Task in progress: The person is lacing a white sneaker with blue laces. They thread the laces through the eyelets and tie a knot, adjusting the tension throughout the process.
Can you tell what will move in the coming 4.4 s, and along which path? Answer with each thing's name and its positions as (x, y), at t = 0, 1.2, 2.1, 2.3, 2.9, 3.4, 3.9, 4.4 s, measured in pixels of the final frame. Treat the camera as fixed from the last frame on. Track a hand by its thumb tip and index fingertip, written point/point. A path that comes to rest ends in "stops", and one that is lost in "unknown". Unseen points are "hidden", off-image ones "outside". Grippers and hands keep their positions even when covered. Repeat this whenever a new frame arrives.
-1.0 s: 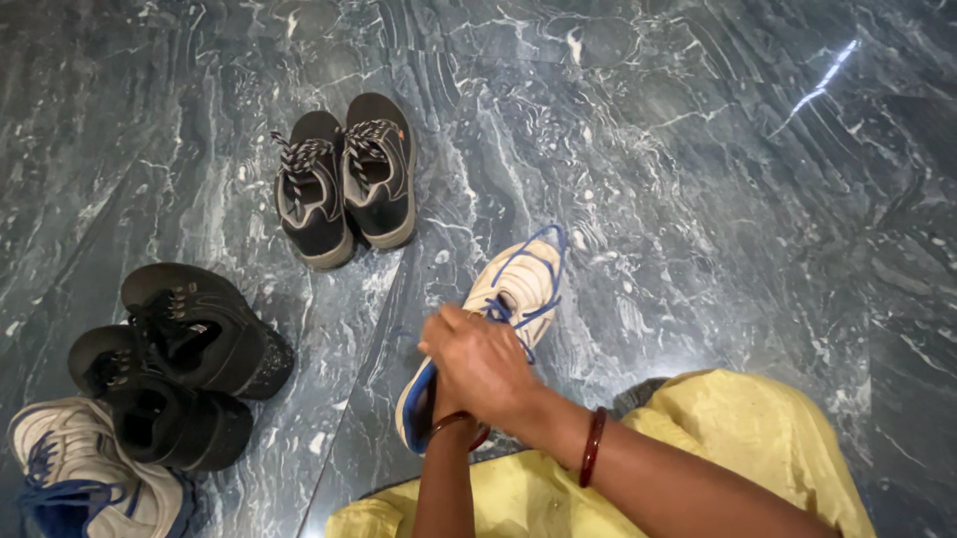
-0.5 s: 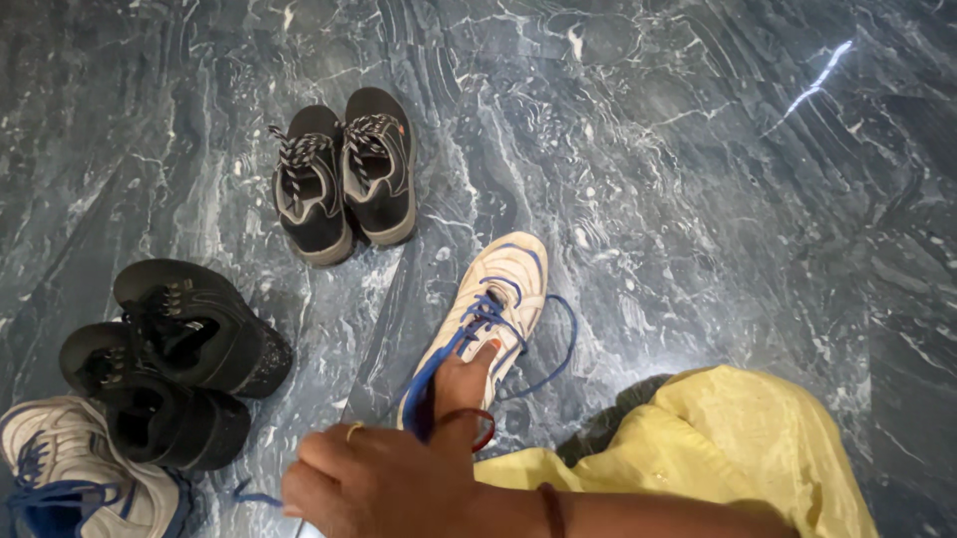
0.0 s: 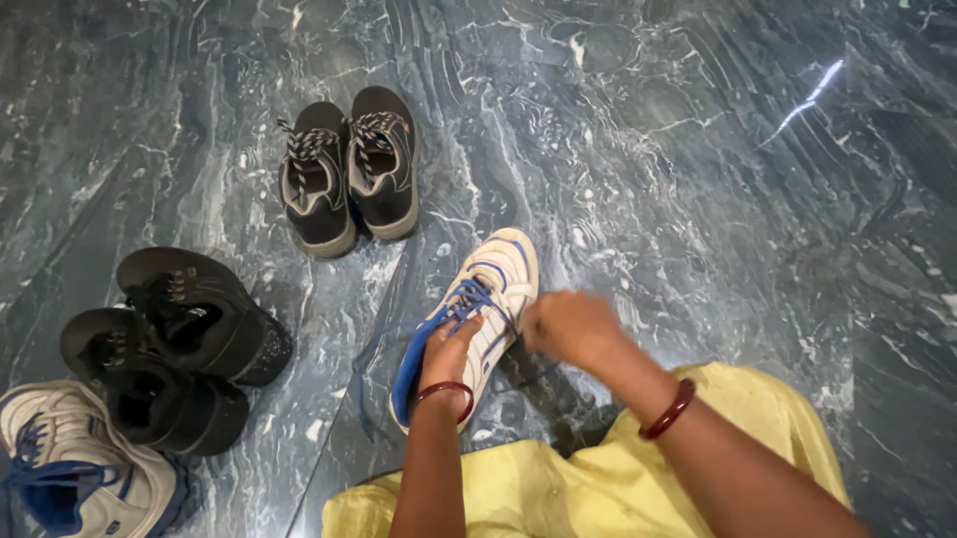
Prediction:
white sneaker with blue trim: (471, 326) (480, 321) (476, 323) (477, 323) (479, 322) (485, 312) (485, 314) (481, 304)
left hand: (477, 320)/(479, 315) (464, 336)/(473, 328) (474, 346)/(473, 333) (474, 345)/(476, 330) (470, 338)/(478, 333) (459, 331)/(461, 330) (437, 336)/(440, 335) (423, 324)/(428, 318)
right hand: (533, 344)/(537, 342) (877, 104)/(868, 97) (499, 342)/(501, 334) (501, 339)/(501, 332) (490, 336)/(492, 330) (481, 353)/(475, 321) (469, 354)/(477, 315) (460, 352)/(471, 313)

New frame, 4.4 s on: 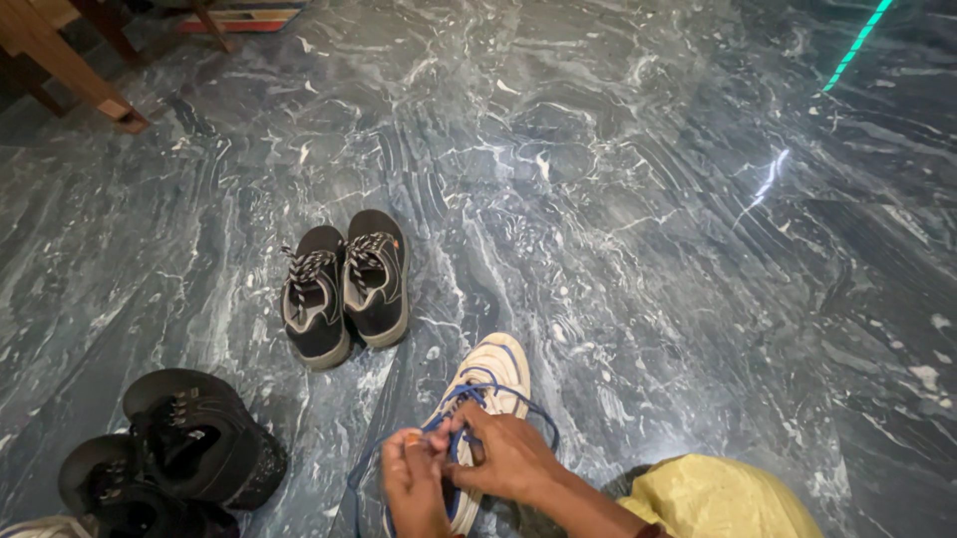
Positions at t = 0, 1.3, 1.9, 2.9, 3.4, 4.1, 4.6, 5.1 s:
white sneaker with blue trim: (470, 418) (470, 456) (468, 440) (474, 455) (458, 461) stops
blue shoelace: (467, 398) (464, 424) (463, 415) (470, 427) (449, 429) (444, 429) (417, 498) (434, 447)
left hand: (414, 440)/(420, 433) (471, 461)/(470, 475) (468, 452)/(464, 475) (458, 461)/(449, 487) (402, 460)/(416, 472) (387, 465)/(402, 471) outside (346, 487)/(351, 483)
right hand: (448, 474)/(458, 430) (933, 291)/outside (898, 239)/outside (521, 438)/(546, 410) (508, 392)/(500, 400) (447, 486)/(483, 444) (442, 480)/(473, 447) (464, 471)/(467, 454)

